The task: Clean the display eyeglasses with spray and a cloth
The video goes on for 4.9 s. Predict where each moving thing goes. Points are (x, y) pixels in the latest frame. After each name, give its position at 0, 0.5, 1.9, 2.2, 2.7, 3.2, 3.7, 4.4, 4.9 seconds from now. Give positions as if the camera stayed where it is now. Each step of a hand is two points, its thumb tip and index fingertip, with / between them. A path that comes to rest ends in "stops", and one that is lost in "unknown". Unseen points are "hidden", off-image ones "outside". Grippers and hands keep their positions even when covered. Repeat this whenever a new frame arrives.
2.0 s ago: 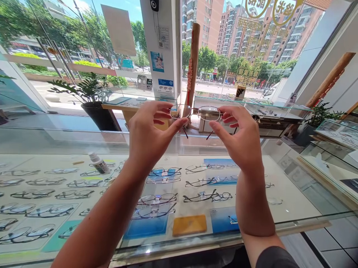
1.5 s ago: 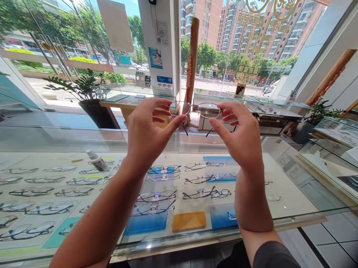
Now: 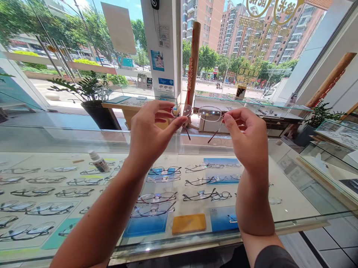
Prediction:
right hand: (226, 115)/(224, 121) (226, 114)/(225, 121) (226, 110)/(224, 120) (225, 110)/(223, 121) (225, 110)/(224, 120) (225, 109)/(224, 121) stops

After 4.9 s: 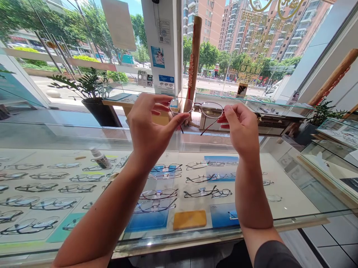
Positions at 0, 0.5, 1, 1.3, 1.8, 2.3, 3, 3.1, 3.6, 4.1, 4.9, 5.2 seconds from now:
red thin-framed eyeglasses: (197, 108) (196, 107) (191, 106) (190, 107) (196, 105) (191, 104) (189, 104) (190, 104) (189, 106) (189, 116) (189, 118) (190, 119)
left hand: (191, 115)/(173, 103) (190, 114)/(170, 100) (186, 110)/(168, 96) (184, 114)/(169, 98) (186, 116)/(164, 94) (185, 114)/(166, 93) (183, 113)/(170, 95) (184, 113)/(172, 96) (183, 113)/(172, 96) (194, 126)/(185, 106) (195, 128)/(186, 106) (196, 129)/(188, 107)
right hand: (225, 104)/(223, 117) (224, 103)/(223, 114) (219, 105)/(219, 111) (217, 106)/(219, 112) (225, 101)/(221, 107) (220, 102)/(219, 109) (218, 102)/(214, 101) (218, 102)/(213, 99) (214, 104)/(210, 97) (202, 119)/(199, 121) (201, 121)/(201, 127) (201, 121)/(201, 127)

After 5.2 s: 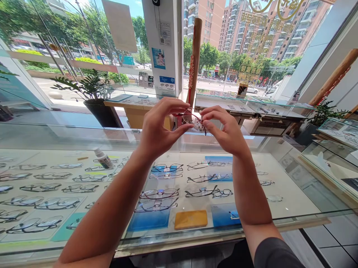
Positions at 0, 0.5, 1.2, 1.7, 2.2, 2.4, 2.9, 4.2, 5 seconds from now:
red thin-framed eyeglasses: (192, 120) (194, 122) (209, 159) (220, 196) (209, 199) (211, 197) (208, 188) (202, 196) (202, 196)
black thin-framed eyeglasses: (202, 193) (202, 193) (202, 193) (202, 193) hidden hidden hidden (202, 180) (196, 155)
left hand: (197, 129)/(190, 108) (198, 130)/(190, 106) (214, 172)/(210, 171) (221, 199)/(212, 196) (205, 201)/(205, 198) (207, 201)/(205, 198) (204, 188)/(204, 187) (206, 182)/(203, 178) (198, 158)/(194, 158)
right hand: (202, 122)/(202, 127) (202, 124)/(201, 127) (213, 168)/(208, 167) (229, 206)/(223, 206) (239, 189)/(253, 205) (239, 189)/(252, 204) (239, 188)/(252, 203) (239, 188)/(252, 203) (229, 173)/(240, 189)

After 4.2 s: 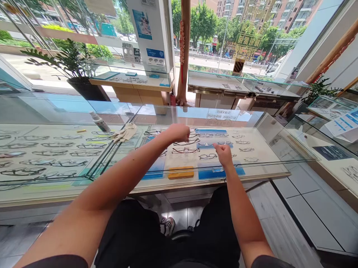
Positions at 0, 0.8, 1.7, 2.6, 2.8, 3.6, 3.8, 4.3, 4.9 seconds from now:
black thin-framed eyeglasses: (185, 141) (175, 115) (172, 116) (170, 113) (170, 114) (171, 116) (165, 115) (159, 113) (173, 115)
left hand: (188, 142)/(186, 140) (175, 116)/(175, 119) (173, 118)/(172, 120) (169, 116)/(169, 119) (170, 116)/(170, 119) (172, 117)/(171, 120) (166, 112)/(165, 116) (159, 107)/(158, 111) (174, 120)/(171, 121)
right hand: (213, 143)/(223, 154) (202, 129)/(212, 142) (173, 120)/(176, 123) (192, 109)/(193, 108) (180, 114)/(183, 116) (184, 117)/(189, 108) (186, 116)/(190, 111) (187, 115)/(189, 115) (170, 125)/(169, 121)

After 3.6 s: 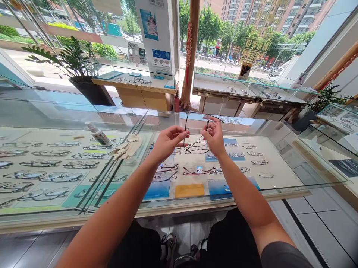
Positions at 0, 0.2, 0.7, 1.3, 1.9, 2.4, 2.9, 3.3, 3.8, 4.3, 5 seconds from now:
black thin-framed eyeglasses: (187, 130) (179, 129) (173, 126) (190, 130) (192, 130) (199, 130) (201, 127) (205, 124) (208, 123) (198, 129) (198, 130)
small white spray bottle: (98, 134) (98, 134) (98, 134) (98, 134) (98, 134) (98, 134) (94, 131) (102, 114) (173, 117) (174, 127) (179, 132)
left hand: (189, 134)/(186, 135) (182, 127)/(179, 129) (175, 122)/(171, 124) (192, 138)/(186, 137) (188, 134)/(187, 132) (105, 120)/(79, 116) (108, 123)/(99, 126) (118, 110)/(118, 114) (185, 119)/(181, 117) (175, 112)/(181, 131) (183, 120)/(181, 137)
right hand: (201, 131)/(207, 120) (203, 130)/(207, 124) (204, 128)/(206, 128) (185, 141)/(184, 136) (188, 139)/(186, 135) (196, 135)/(193, 132) (197, 134)/(194, 131) (201, 130)/(198, 127) (204, 125)/(198, 127) (195, 132)/(191, 139) (196, 132)/(191, 139)

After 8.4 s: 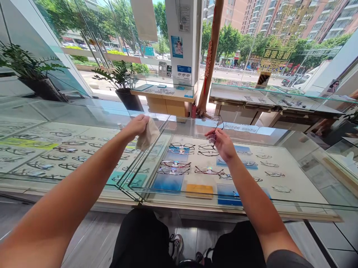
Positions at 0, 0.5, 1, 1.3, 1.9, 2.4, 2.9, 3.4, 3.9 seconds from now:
black thin-framed eyeglasses: (217, 130) (220, 129) (224, 127) (226, 126) (219, 129) (215, 130) (214, 130) (212, 131) (214, 134)
beige cleaning cloth: (148, 134) (185, 126) (204, 135) (210, 137) (208, 139) (207, 143) stops
left hand: (150, 120)/(147, 123) (186, 122)/(183, 114) (202, 128)/(196, 128) (209, 133)/(207, 128) (206, 137)/(209, 137) (212, 138)/(209, 138) (213, 140)/(212, 143) (210, 135)/(209, 141) (213, 143)/(211, 144)
right hand: (214, 130)/(210, 133) (219, 128)/(213, 131) (222, 125)/(216, 128) (222, 125)/(216, 128) (217, 128)/(212, 131) (213, 131)/(208, 134) (212, 132)/(206, 134) (209, 135)/(202, 134) (213, 132)/(211, 133)

